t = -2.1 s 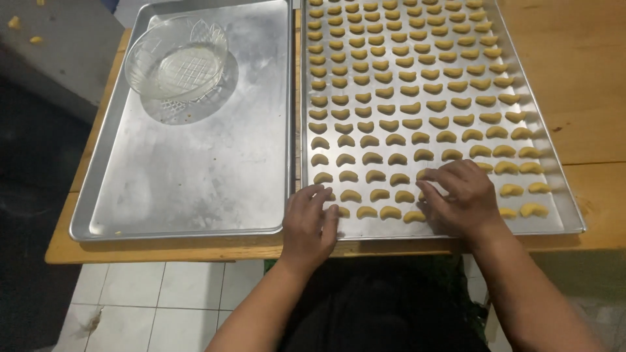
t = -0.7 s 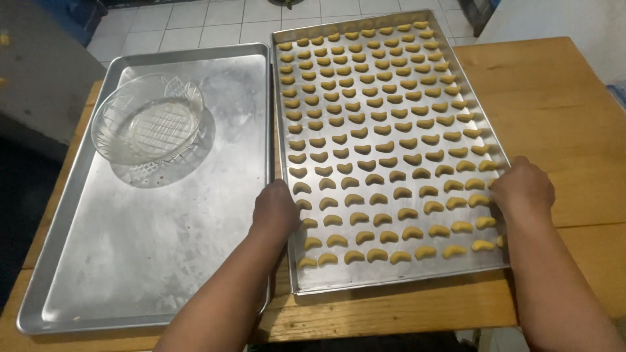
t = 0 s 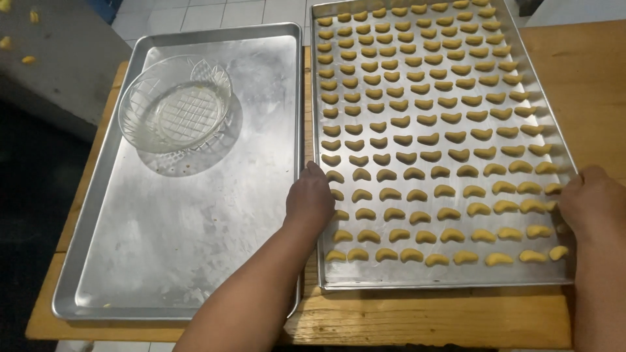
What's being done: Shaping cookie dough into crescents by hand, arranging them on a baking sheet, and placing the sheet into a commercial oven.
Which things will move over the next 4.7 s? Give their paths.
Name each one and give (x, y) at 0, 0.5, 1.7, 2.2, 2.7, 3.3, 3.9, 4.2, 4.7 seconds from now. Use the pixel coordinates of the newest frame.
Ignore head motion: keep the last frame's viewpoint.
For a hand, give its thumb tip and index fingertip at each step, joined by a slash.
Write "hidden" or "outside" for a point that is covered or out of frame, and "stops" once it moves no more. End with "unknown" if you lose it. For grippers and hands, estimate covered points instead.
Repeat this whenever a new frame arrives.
baking sheet of crescent cookies: (430, 127) (421, 124) (433, 132) (427, 116) (430, 122) (436, 115) (432, 118) stops
left hand: (319, 194)/(311, 167) (317, 198)/(312, 168) (329, 200)/(332, 176) (331, 195)/(323, 168) stops
right hand: (580, 178)/(580, 183) (588, 195)/(592, 205) (565, 162)/(559, 191) (564, 170)/(562, 197) (563, 166)/(558, 194) (568, 167)/(557, 186) (564, 168)/(555, 187) (564, 168)/(556, 189) (565, 169)/(560, 193)

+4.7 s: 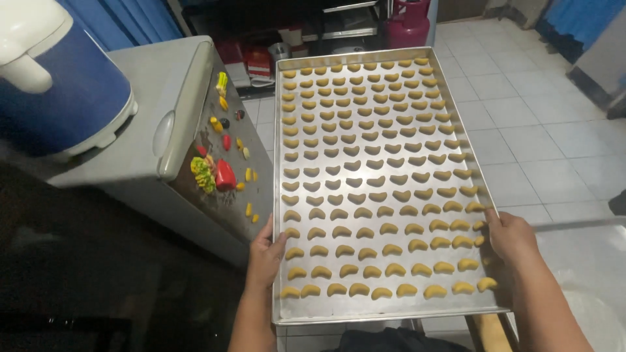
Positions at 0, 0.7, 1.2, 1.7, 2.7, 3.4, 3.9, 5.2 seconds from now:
baking sheet of crescent cookies: (374, 171) (373, 177) (373, 183) (380, 198) (404, 237) (390, 195) (380, 62) (377, 55)
steel oven door with window: hidden (353, 182) (353, 182) (353, 182) (353, 182) (353, 182) (353, 182) (355, 154)
left hand: (286, 234)/(282, 213) (288, 234)/(280, 211) (290, 236)/(283, 210) (291, 239)/(286, 213) (302, 312)/(306, 298) (309, 251)/(324, 248) (316, 103)/(323, 103) (336, 240)/(345, 230)
right hand: (492, 210)/(491, 231) (493, 210)/(491, 229) (494, 209)/(494, 228) (494, 210)/(493, 228) (473, 290)/(484, 263) (435, 245)/(432, 244) (402, 103)/(405, 104) (387, 236)/(386, 226)

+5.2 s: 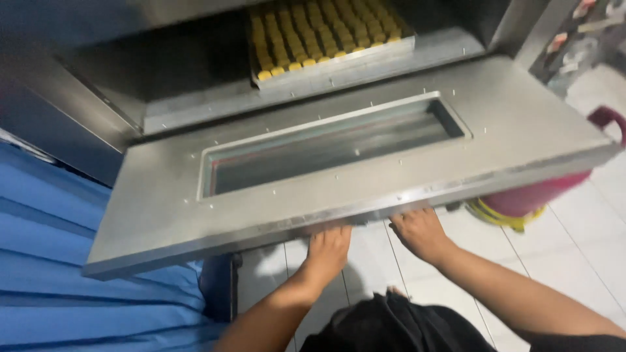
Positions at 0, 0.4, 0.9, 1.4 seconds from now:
steel oven door with window: (337, 152) (333, 150) (328, 129) (309, 75)
left hand: (339, 239)/(345, 225) (339, 223)/(337, 217) (333, 175)/(321, 162) (323, 68)/(294, 55)
right hand: (393, 220)/(389, 209) (392, 188)/(392, 186) (400, 157)/(395, 146) (377, 60)/(373, 40)

